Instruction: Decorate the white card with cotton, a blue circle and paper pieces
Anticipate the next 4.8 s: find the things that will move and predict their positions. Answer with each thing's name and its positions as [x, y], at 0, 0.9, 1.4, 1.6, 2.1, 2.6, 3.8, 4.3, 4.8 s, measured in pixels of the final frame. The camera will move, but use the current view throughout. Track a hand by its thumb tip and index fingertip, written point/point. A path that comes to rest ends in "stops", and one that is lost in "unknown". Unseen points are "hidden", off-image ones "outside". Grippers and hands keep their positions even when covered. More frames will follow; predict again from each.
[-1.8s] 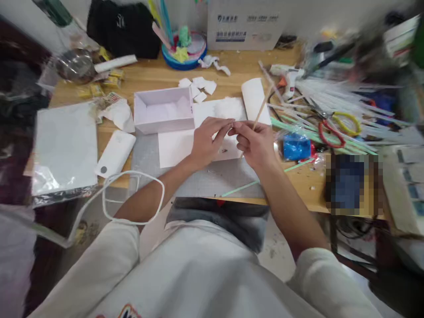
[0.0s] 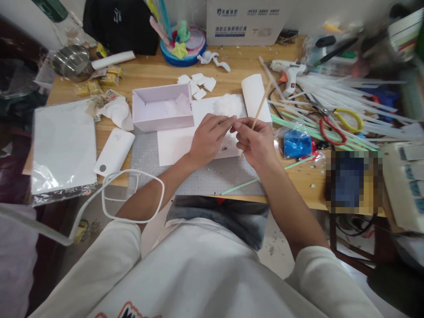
thin wooden stick: [256, 117] [256, 118] [258, 119] [257, 120] [256, 120] [257, 120] [196, 55] [285, 150] [262, 162]
small white cotton tuft: hidden [235, 121] [234, 123] [233, 126] [229, 128] [227, 128] [222, 124] [227, 140] [218, 158]
left hand: [228, 129]/[238, 120] [228, 130]/[238, 119] [232, 125]/[234, 122] [231, 126]/[234, 126] [229, 119]/[227, 126] [221, 112]/[220, 119] [224, 124]/[224, 125] [229, 139]/[229, 139] [219, 159]/[220, 159]
right hand: [231, 121]/[236, 126] [232, 120]/[236, 127] [233, 121]/[236, 125] [231, 123]/[235, 126] [231, 125]/[236, 128] [240, 125]/[246, 125] [190, 73]/[193, 90] [286, 137]/[271, 149] [250, 152]/[245, 159]

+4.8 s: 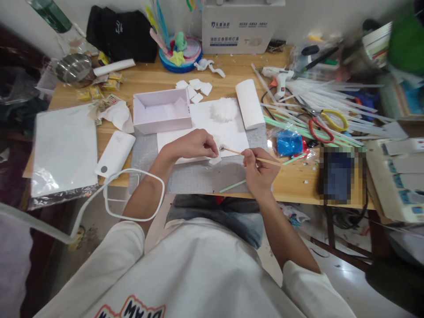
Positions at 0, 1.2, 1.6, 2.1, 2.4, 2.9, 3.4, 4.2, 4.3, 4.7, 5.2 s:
thin wooden stick: [257, 159] [252, 155] [264, 166] [254, 162] [254, 161] [252, 155] [235, 124] [259, 145] stops
small white cotton tuft: [216, 157] [219, 150] [218, 149] [217, 150] [216, 150] [217, 149] [216, 145] [216, 144] [223, 144] stops
left hand: [216, 158]/[218, 158] [219, 148]/[224, 149] [219, 144]/[222, 144] [221, 144]/[224, 144] [221, 145]/[224, 144] [221, 144]/[223, 144] [217, 152]/[222, 144] [219, 144]/[223, 143] [211, 133]/[216, 132] [180, 104]/[175, 104] unknown
right hand: [246, 150]/[241, 157] [250, 148]/[242, 154] [253, 156]/[244, 159] [243, 153]/[237, 159] [241, 152]/[236, 158] [239, 146]/[237, 157] [216, 127]/[227, 139] [247, 137]/[238, 146] stops

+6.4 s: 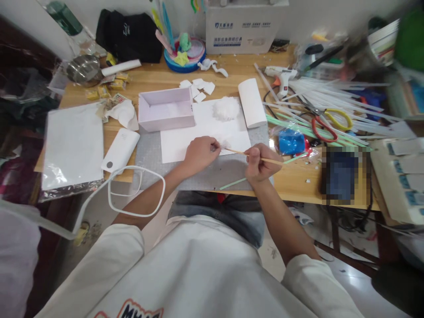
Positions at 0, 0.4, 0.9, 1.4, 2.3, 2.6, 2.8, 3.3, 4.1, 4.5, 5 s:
thin wooden stick: [254, 156] [248, 155] [246, 154] [230, 127] [260, 150] [259, 147] [260, 145] [265, 147] stops
left hand: [218, 149]/[219, 150] [219, 149]/[217, 150] [217, 149]/[218, 151] [219, 156]/[216, 144] [218, 147]/[216, 141] [219, 147]/[216, 141] [222, 146]/[216, 141] [223, 143]/[215, 141] [223, 142]/[216, 140] [224, 144]/[216, 140] [220, 145]/[216, 139]
right hand: [253, 148]/[244, 155] [241, 148]/[238, 156] [238, 148]/[236, 156] [216, 127]/[228, 141] [248, 140]/[241, 152] [251, 137]/[242, 146] stops

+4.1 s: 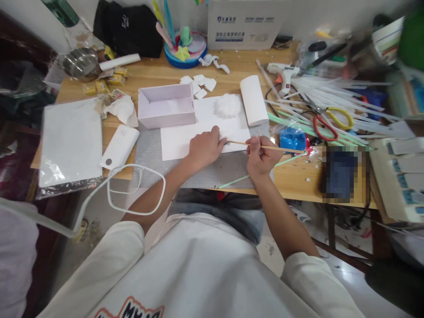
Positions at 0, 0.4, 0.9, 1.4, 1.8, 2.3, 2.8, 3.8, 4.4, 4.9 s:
thin wooden stick: [265, 147] [266, 146] [266, 147] [263, 149] [264, 149] [264, 150] [261, 149] [253, 152] [250, 146] [245, 125]
left hand: [224, 140]/[217, 138] [225, 142]/[217, 138] [221, 143]/[216, 137] [180, 101]/[182, 100] [181, 102]/[183, 104] [224, 150]/[228, 150] [224, 143]/[225, 143] [221, 141]/[227, 138] [218, 142]/[226, 139] [224, 144]/[225, 138]
right hand: [254, 137]/[244, 145] [256, 136]/[246, 144] [253, 137]/[245, 145] [252, 139]/[244, 147] [252, 139]/[244, 149] [252, 138]/[244, 148] [254, 140]/[245, 148] [246, 144]/[240, 152] [240, 138]/[239, 150] [228, 123]/[237, 139]

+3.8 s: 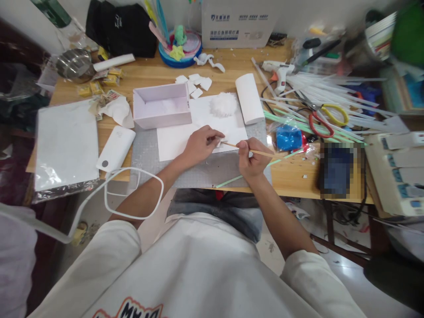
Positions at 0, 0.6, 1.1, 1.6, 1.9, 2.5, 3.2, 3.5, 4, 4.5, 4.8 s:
thin wooden stick: [249, 150] [246, 145] [240, 124] [250, 131] [252, 130] [252, 132] [254, 127] [257, 125] [261, 137] [255, 138] [252, 136]
left hand: [218, 140]/[224, 138] [215, 141]/[223, 138] [221, 143]/[222, 137] [218, 143]/[223, 138] [189, 113]/[195, 108] [177, 105]/[165, 105] [214, 139]/[214, 140] [222, 145]/[225, 147] [222, 141]/[224, 141] [221, 140]/[223, 140] [217, 143]/[223, 138]
right hand: [242, 143]/[237, 151] [236, 137]/[236, 149] [224, 122]/[233, 138] [244, 122]/[236, 136] [244, 123]/[236, 136] [244, 124]/[236, 137] [243, 120]/[236, 133] [246, 118]/[237, 132] [251, 130]/[244, 143] [244, 131]/[242, 145] [240, 128]/[240, 143]

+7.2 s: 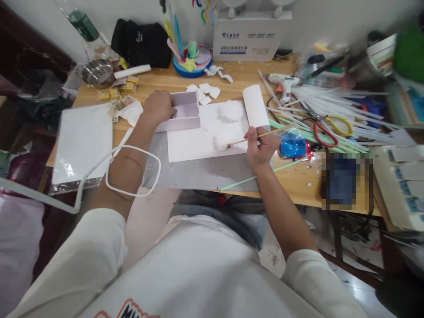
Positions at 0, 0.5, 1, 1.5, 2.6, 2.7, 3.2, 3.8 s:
thin white cotton wisp: hidden hidden [179, 108] [174, 96] [194, 135] stops
left hand: [174, 113]/[173, 108] [176, 112]/[173, 110] [174, 109]/[177, 108] [177, 95]/[178, 95] [175, 111]/[177, 108] [176, 110]/[178, 110] [178, 105]/[177, 107] [195, 134]/[198, 136]

